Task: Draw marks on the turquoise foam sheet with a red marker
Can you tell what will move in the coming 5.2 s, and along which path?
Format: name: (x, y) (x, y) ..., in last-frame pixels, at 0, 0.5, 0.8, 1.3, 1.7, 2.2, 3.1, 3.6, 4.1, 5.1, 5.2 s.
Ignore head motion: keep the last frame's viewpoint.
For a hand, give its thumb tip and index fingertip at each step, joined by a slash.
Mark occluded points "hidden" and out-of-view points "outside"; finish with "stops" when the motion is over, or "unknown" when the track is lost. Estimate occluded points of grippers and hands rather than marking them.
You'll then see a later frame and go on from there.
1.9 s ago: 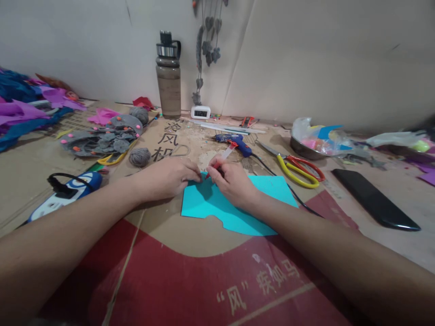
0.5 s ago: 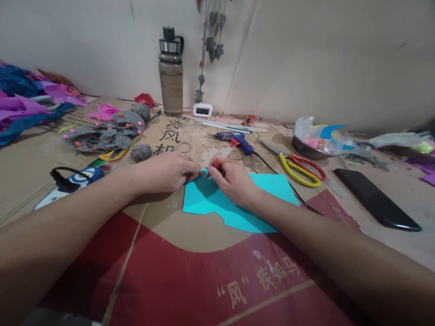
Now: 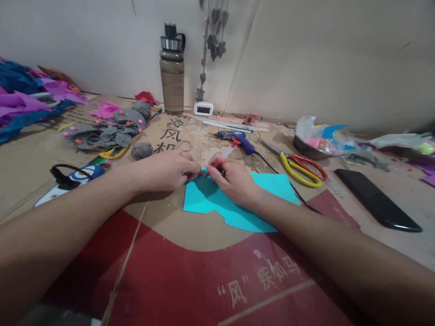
red marker with translucent barrel: (221, 157) (220, 158) (220, 158) (220, 158) (219, 159) (220, 160) (219, 162) (234, 150) (225, 155) stops
left hand: (185, 174)/(190, 183) (184, 174)/(189, 183) (183, 174)/(188, 183) (182, 175)/(186, 184) (182, 176)/(187, 184) (182, 175)/(187, 183) (183, 174)/(187, 182) (182, 175)/(203, 179) (184, 175)/(203, 181) stops
right hand: (208, 167)/(211, 175) (206, 167)/(208, 174) (206, 167)/(209, 176) (205, 169)/(208, 177) (204, 170)/(208, 177) (203, 171)/(205, 176) (202, 171)/(203, 176) (217, 155)/(217, 164) (212, 161)/(212, 169) stops

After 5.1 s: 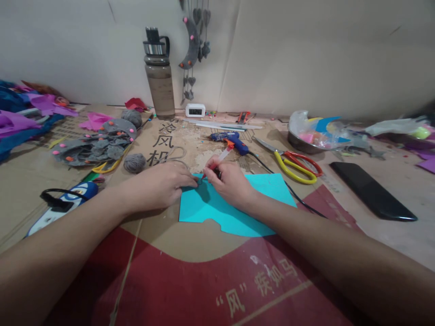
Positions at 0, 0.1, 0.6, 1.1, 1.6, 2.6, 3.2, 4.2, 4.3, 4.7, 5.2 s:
red marker with translucent barrel: (217, 161) (217, 161) (216, 161) (214, 162) (212, 162) (211, 157) (209, 157) (206, 157) (207, 157) (215, 154) (210, 158)
right hand: (205, 169)/(206, 175) (205, 169)/(205, 175) (203, 169)/(205, 175) (202, 170)/(203, 175) (202, 169)/(203, 174) (202, 165)/(202, 170) (200, 164)/(200, 169) (196, 164)/(197, 170) (197, 164)/(198, 170) (201, 157)/(200, 164) (200, 161)/(198, 170)

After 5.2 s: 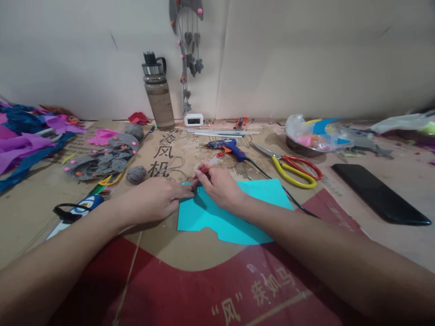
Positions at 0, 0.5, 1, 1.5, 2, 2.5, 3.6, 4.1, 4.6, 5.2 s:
left hand: (178, 198)/(196, 198) (192, 211)/(198, 199) (207, 221)/(198, 206) (204, 218)/(199, 205) (204, 218)/(199, 207) (204, 217)/(198, 209) (204, 217)/(198, 207) (204, 217)/(198, 208) (204, 217)/(198, 208) (203, 218)/(197, 211)
right hand: (197, 171)/(196, 179) (197, 172)/(196, 179) (197, 173)/(197, 180) (195, 173)/(196, 179) (196, 174)/(198, 181) (194, 177)/(196, 184) (193, 178)/(196, 184) (192, 178)/(195, 185) stops

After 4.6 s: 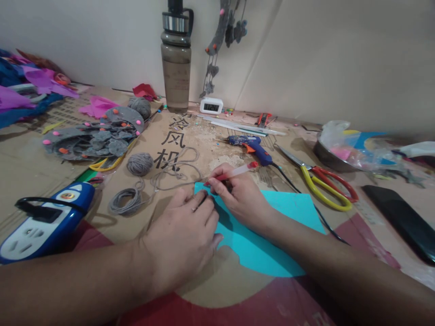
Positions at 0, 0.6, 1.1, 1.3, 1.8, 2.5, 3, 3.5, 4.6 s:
red marker with translucent barrel: (231, 174) (230, 175) (246, 167) (243, 181) (233, 193) (232, 196) (232, 195) (257, 183) (231, 166)
left hand: (224, 232)/(213, 216) (223, 232)/(212, 220) (224, 230)/(213, 216) (223, 231)/(213, 214) (221, 231)/(212, 216) (206, 216)/(210, 208) (209, 225)/(213, 207) (207, 226)/(212, 205) (202, 224)/(206, 204)
right hand: (210, 179)/(211, 185) (209, 181)/(211, 188) (223, 167)/(219, 170) (220, 173)/(218, 168) (213, 191)/(216, 177) (215, 191)/(218, 179) (215, 191)/(218, 179) (229, 181)/(222, 180) (209, 174)/(209, 181)

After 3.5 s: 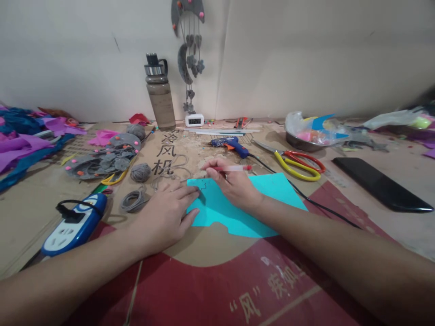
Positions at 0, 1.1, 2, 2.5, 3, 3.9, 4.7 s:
red marker with translucent barrel: (228, 168) (209, 160) (206, 165) (206, 165) (212, 161) (215, 184) (215, 184)
left hand: (198, 210)/(202, 195) (195, 210)/(198, 197) (195, 209)/(197, 201) (196, 210)/(197, 201) (196, 211)/(199, 199) (195, 203)/(202, 192) (198, 185)/(192, 182)
right hand: (207, 170)/(204, 172) (193, 169)/(196, 176) (191, 174)/(196, 183) (191, 175)/(195, 183) (194, 167)/(195, 173) (203, 182)/(204, 173) (204, 183)/(204, 174)

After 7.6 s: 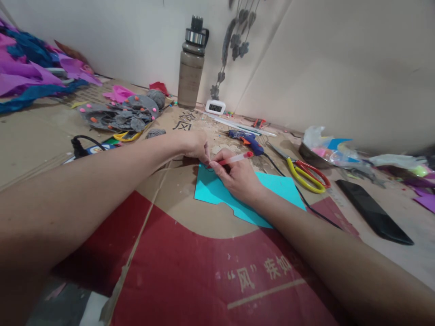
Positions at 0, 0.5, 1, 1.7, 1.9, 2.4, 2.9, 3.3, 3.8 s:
red marker with translucent barrel: (232, 159) (232, 160) (237, 156) (253, 146) (253, 147) (297, 144) (286, 231) (246, 204) (316, 160)
turquoise foam sheet: (246, 197) (246, 197) (246, 197) (246, 197) (246, 197) (246, 197) (248, 189) (234, 178) (238, 179)
right hand: (211, 162)/(213, 167) (212, 161)/(214, 167) (217, 158)/(219, 165) (232, 143)/(233, 150) (234, 142)/(234, 150) (274, 138)/(261, 138) (263, 215)/(245, 199) (233, 197)/(218, 188) (295, 150)/(274, 147)

